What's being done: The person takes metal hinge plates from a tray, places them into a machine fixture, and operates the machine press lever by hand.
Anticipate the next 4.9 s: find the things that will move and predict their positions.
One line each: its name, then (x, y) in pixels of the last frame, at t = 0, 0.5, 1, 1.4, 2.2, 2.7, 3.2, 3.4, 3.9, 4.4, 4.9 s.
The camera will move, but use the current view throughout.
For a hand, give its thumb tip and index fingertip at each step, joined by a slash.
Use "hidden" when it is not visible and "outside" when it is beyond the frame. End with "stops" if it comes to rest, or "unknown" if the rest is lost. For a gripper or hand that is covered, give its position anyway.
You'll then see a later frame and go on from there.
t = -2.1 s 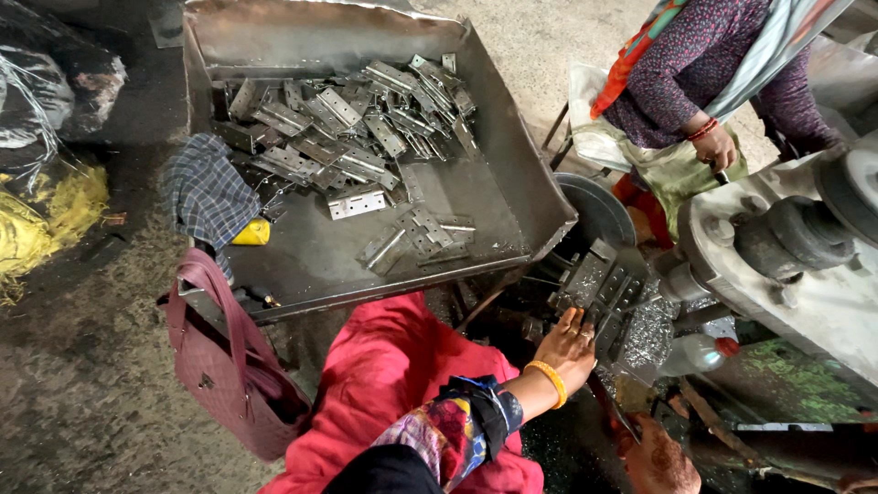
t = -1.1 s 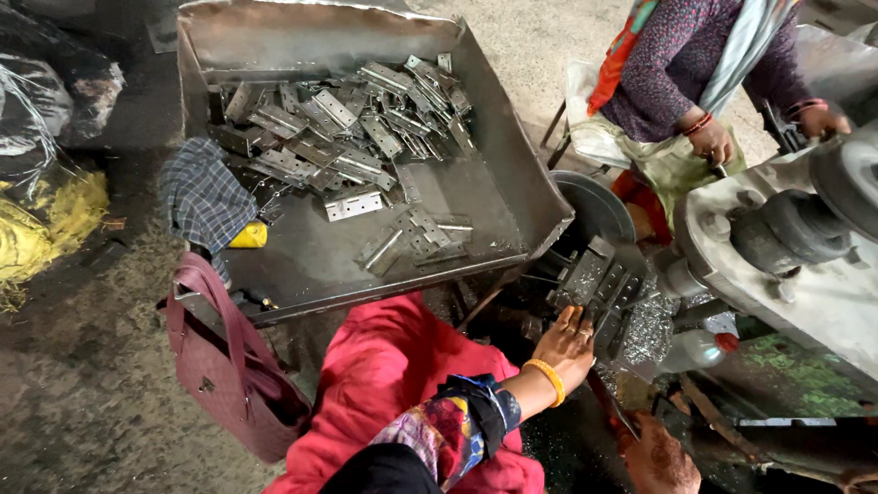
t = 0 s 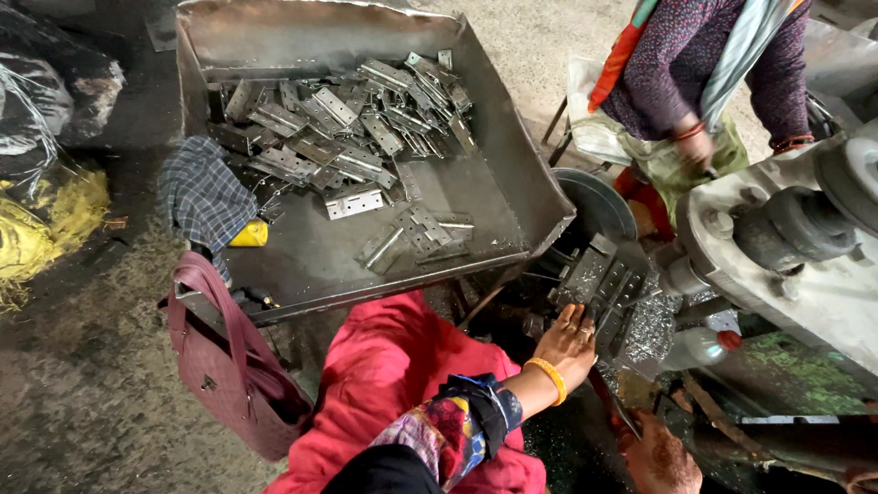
metal press lever: (619, 406) (619, 407) (616, 406) (616, 404) (603, 398) (602, 399) (601, 402) (600, 401) (591, 390) (581, 409) (560, 410)
steel hinge plate: (616, 292) (617, 293) (617, 292) (615, 292) (613, 286) (615, 286) (614, 286) (615, 284) (603, 277) (602, 278) (604, 270)
left hand: (582, 351)/(589, 327) (582, 351)/(589, 327) (583, 351)/(589, 327) (585, 348)/(587, 323) (586, 341)/(588, 313) (588, 343)/(588, 313) (587, 343)/(586, 312) (586, 346)/(585, 316) (580, 335)/(577, 303) (580, 332)/(576, 300) (576, 320)/(575, 295)
right hand: (625, 436)/(629, 414) (623, 434)/(629, 414) (618, 427)/(626, 416) (622, 432)/(623, 412) (607, 422)/(614, 401) (607, 429)/(608, 409) (605, 433)/(601, 416) (600, 424)/(606, 410) (585, 412)/(602, 400) (572, 428)/(592, 419) (562, 439)/(576, 443)

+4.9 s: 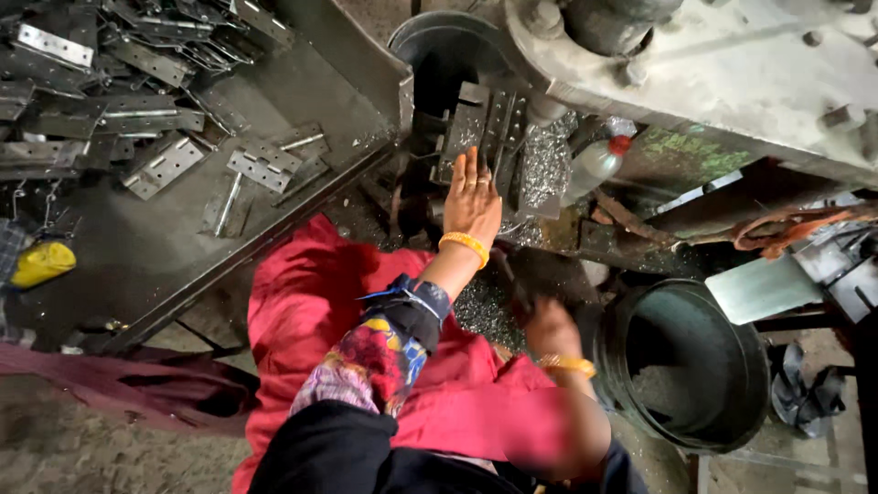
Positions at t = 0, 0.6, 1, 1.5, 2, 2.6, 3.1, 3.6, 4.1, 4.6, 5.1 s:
metal press lever: (510, 285) (516, 287) (512, 292) (515, 300) (531, 266) (527, 263) (521, 262) (521, 264) (518, 258) (508, 297) (512, 295)
steel hinge plate: (503, 129) (510, 110) (508, 115) (508, 122) (505, 172) (504, 161) (505, 157) (509, 152) (503, 144) (498, 139) (502, 126)
left hand: (492, 195)/(484, 169) (496, 182)/(491, 156) (496, 177)/(494, 152) (509, 167)/(504, 146) (499, 228)/(504, 213) (498, 230)/(494, 195) (498, 230)/(493, 197) (509, 208)/(495, 178) (507, 203)/(490, 172) (497, 199)/(484, 173) (496, 193)/(492, 172)
right hand: (519, 311)/(534, 307) (515, 316)/(531, 317) (510, 321)/(526, 326) (513, 328)/(525, 330) (548, 272)/(562, 252) (544, 272)/(562, 257) (536, 269)/(550, 265) (534, 270)/(548, 264) (529, 273)/(540, 264) (511, 318)/(525, 321) (512, 326)/(526, 326)

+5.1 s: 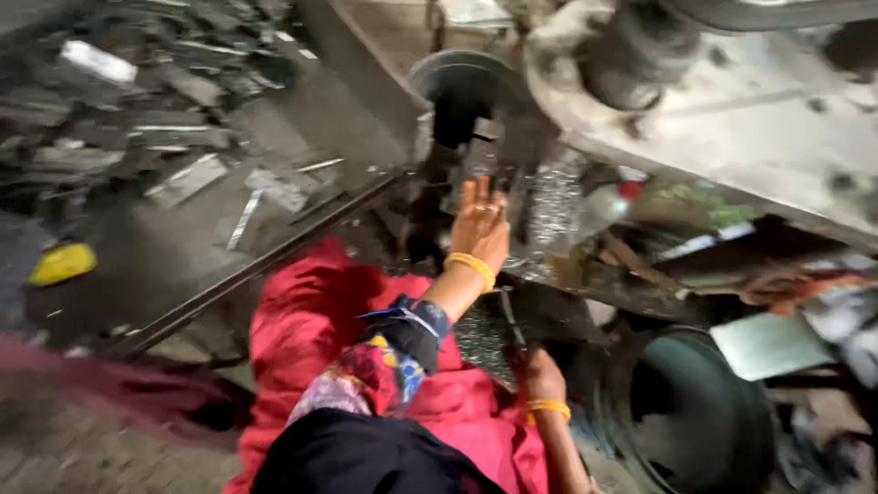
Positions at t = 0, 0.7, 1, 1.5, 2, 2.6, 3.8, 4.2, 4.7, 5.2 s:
metal press lever: (513, 324) (514, 318) (519, 315) (512, 321) (539, 290) (541, 293) (540, 296) (526, 292) (524, 296) (520, 301)
steel hinge plate: (280, 187) (280, 187) (280, 187) (280, 187) (274, 185) (270, 176) (280, 214) (477, 209) (514, 173) (516, 164)
left hand: (503, 224)/(499, 203) (507, 210)/(505, 186) (510, 204)/(508, 185) (502, 197)/(507, 171) (336, 190)/(295, 165) (311, 196)/(287, 164) (304, 235)/(299, 206) (480, 226)/(477, 210) (514, 242)/(499, 204) (506, 222)/(497, 193)
right hand: (512, 356)/(525, 356) (520, 350)/(541, 350) (516, 343)/(535, 337) (506, 348)/(524, 354) (561, 298)/(578, 286) (565, 297)/(581, 288) (558, 301)/(579, 292) (549, 296)/(568, 300) (532, 320)/(544, 308) (529, 334)/(540, 332)

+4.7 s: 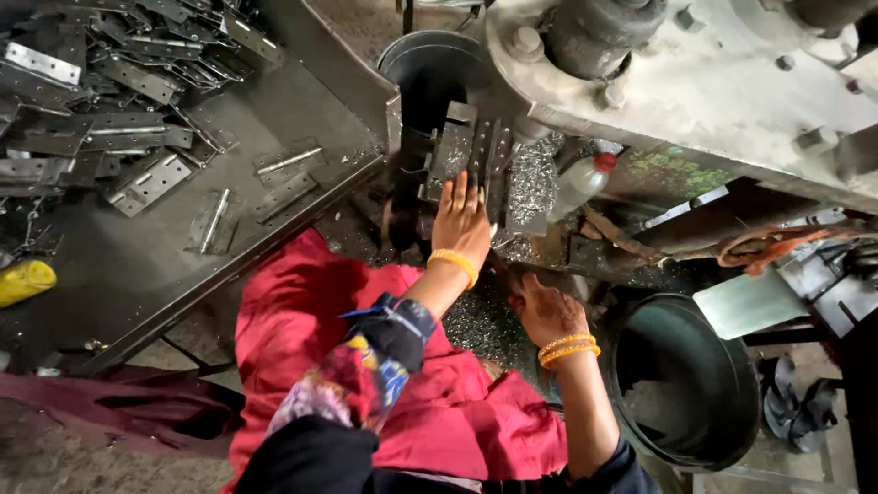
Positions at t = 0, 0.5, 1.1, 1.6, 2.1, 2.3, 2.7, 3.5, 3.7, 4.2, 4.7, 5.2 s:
metal press lever: (508, 279) (505, 284) (506, 304) (505, 306) (500, 293) (505, 301) (502, 307) (519, 284) (517, 282) stops
steel hinge plate: (490, 154) (491, 144) (498, 136) (496, 126) (489, 126) (494, 127) (495, 131) (499, 163) (498, 170) (496, 164) stops
left hand: (494, 225)/(477, 187) (486, 204)/(475, 175) (495, 196)/(485, 169) (485, 198)/(482, 170) (484, 180)/(483, 153) (484, 185)/(482, 159) (492, 174)/(490, 150) (513, 220)/(504, 211) (502, 220)/(487, 206) (495, 234)/(486, 199) (493, 236)/(481, 201) (494, 224)/(482, 192)
right hand: (517, 301)/(528, 289) (515, 316)/(526, 313) (507, 332)/(525, 335) (505, 334)/(519, 337) (505, 323)/(517, 317) (499, 331)/(514, 334) (502, 334)/(519, 336) (528, 296)/(539, 277) stops

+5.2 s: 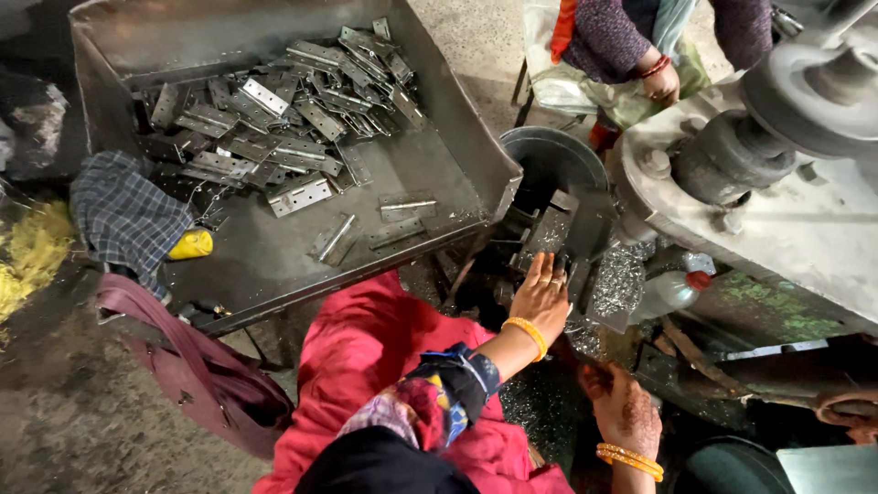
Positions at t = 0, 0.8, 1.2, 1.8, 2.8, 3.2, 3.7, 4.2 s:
metal press lever: (573, 360) (590, 371) (602, 384) (601, 387) (597, 377) (591, 376) (570, 366) (568, 372)
steel hinge plate: (582, 247) (585, 269) (585, 269) (585, 269) (585, 269) (585, 269) (585, 269) (578, 244)
left hand: (567, 302)/(561, 271) (525, 428)/(518, 415) (523, 437)/(515, 427) (511, 436)/(504, 413) outside outside (521, 466)/(513, 440) (562, 300)/(554, 270)
right hand: (585, 373)/(603, 367) (605, 392)/(619, 383) (606, 405)/(628, 388) (601, 405)/(623, 389) (604, 397)/(622, 388) (595, 391)/(611, 381) (577, 389)/(586, 372) (572, 400)/(582, 390)

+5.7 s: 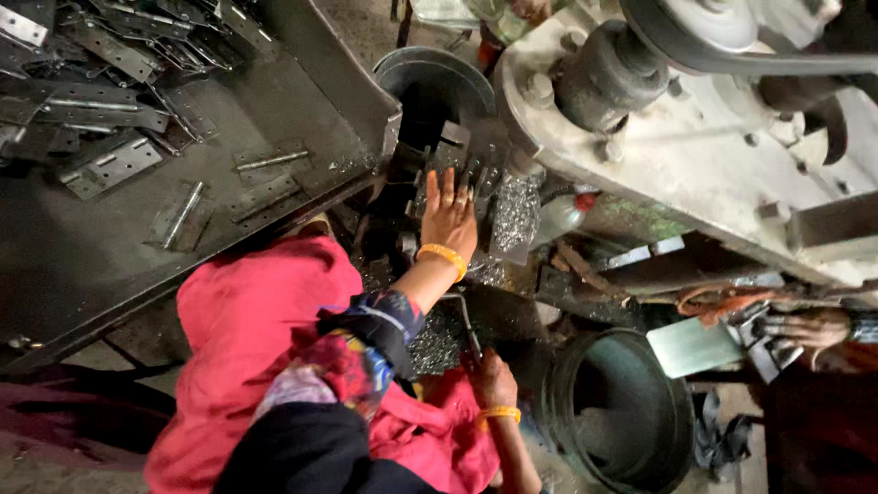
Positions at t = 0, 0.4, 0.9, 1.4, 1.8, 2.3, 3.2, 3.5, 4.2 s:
metal press lever: (469, 331) (469, 340) (511, 314) (523, 309) (526, 305) (521, 303) stops
steel hinge plate: (272, 161) (272, 161) (281, 177) (277, 173) (271, 165) (262, 164) stops
steel hinge plate: (266, 199) (266, 199) (277, 196) (288, 193) (296, 191) (300, 196) (300, 201) (314, 192) (303, 187)
left hand: (464, 215)/(470, 187) (474, 209)/(470, 185) (344, 168)/(346, 169) (298, 188)/(286, 171) (300, 188)/(298, 182) (336, 187)/(338, 188) (339, 194)/(323, 175) (380, 226)/(343, 177) (335, 186)/(336, 177)
right hand: (465, 358)/(482, 359) (463, 365)/(482, 373) (529, 326)/(545, 308) (555, 295)/(564, 280) (562, 305)/(562, 289) (556, 299)/(562, 287) (543, 313)/(548, 298) (545, 297)/(558, 293) (547, 305)/(557, 300)

